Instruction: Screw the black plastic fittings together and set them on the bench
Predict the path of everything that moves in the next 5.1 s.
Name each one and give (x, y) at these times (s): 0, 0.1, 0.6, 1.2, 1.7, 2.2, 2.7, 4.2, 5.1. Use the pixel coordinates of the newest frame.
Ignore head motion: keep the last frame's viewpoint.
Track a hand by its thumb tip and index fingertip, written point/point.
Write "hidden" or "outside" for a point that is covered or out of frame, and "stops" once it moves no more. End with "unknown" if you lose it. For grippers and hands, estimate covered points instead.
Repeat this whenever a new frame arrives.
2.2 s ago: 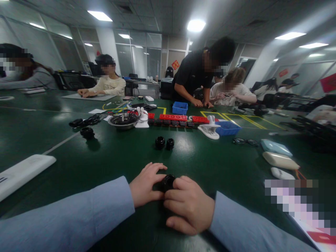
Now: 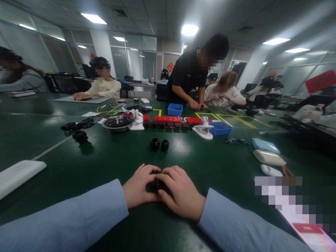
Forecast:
right hand: (160, 192)/(155, 179) (160, 192)/(155, 179) (160, 191)/(155, 179) (151, 215)/(152, 191) (156, 221)/(164, 211) (167, 174)/(165, 169) (167, 184)/(163, 167) (160, 190)/(155, 174) (161, 190)/(156, 177)

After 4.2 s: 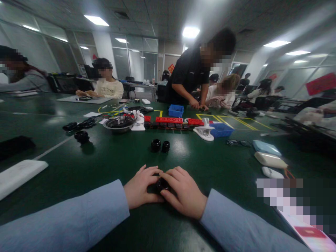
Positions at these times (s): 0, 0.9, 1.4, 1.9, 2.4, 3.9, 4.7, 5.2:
right hand: (162, 192)/(157, 176) (162, 191)/(158, 178) (158, 199)/(155, 181) (153, 212)/(154, 189) (154, 221)/(155, 203) (168, 185)/(162, 164) (162, 194)/(156, 180) (161, 194)/(155, 180)

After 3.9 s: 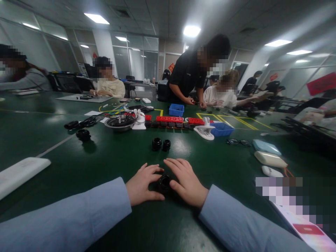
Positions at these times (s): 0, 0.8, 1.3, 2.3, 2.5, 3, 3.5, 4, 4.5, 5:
right hand: (169, 182)/(163, 162) (163, 191)/(157, 178) (162, 192)/(156, 178) (162, 194)/(157, 179) (161, 195)/(157, 178) (159, 200)/(156, 179) (156, 215)/(155, 186) (164, 228)/(159, 206) (170, 173)/(168, 169) (172, 173)/(167, 169)

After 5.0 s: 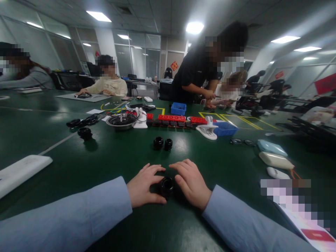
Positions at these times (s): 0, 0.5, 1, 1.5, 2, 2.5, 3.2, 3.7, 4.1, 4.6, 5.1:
left hand: (164, 204)/(169, 182) (164, 202)/(169, 181) (165, 201)/(168, 181) (166, 201)/(164, 186) (166, 200)/(162, 187) (164, 199)/(162, 187) (164, 198)/(160, 187) (165, 199)/(162, 187) (163, 199)/(164, 186) stops
right hand: (174, 174)/(169, 169) (166, 192)/(160, 182) (165, 193)/(158, 178) (166, 193)/(160, 180) (165, 192)/(160, 180) (165, 195)/(157, 181) (164, 202)/(156, 186) (166, 210)/(155, 196) (171, 222)/(165, 213) (178, 169)/(171, 164) (174, 175)/(170, 166)

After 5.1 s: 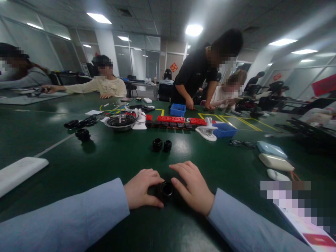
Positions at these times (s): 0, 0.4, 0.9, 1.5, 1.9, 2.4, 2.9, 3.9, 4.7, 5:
left hand: (163, 209)/(164, 189) (166, 201)/(160, 189) stops
right hand: (173, 178)/(169, 168) (165, 194)/(162, 183) (166, 195)/(162, 182) (166, 195)/(161, 183) (166, 195)/(160, 183) (160, 203)/(157, 183) (157, 212)/(156, 188) (173, 186)/(174, 194) (172, 185)/(168, 166) (166, 195)/(156, 181)

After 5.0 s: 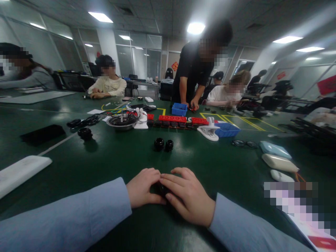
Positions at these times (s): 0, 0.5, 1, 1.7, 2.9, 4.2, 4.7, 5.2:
right hand: (168, 196)/(158, 181) (169, 195)/(159, 182) (167, 195)/(159, 182) (167, 196)/(159, 184) (165, 200)/(159, 183) (175, 172)/(172, 174) (180, 179)/(172, 173) (167, 195)/(161, 182)

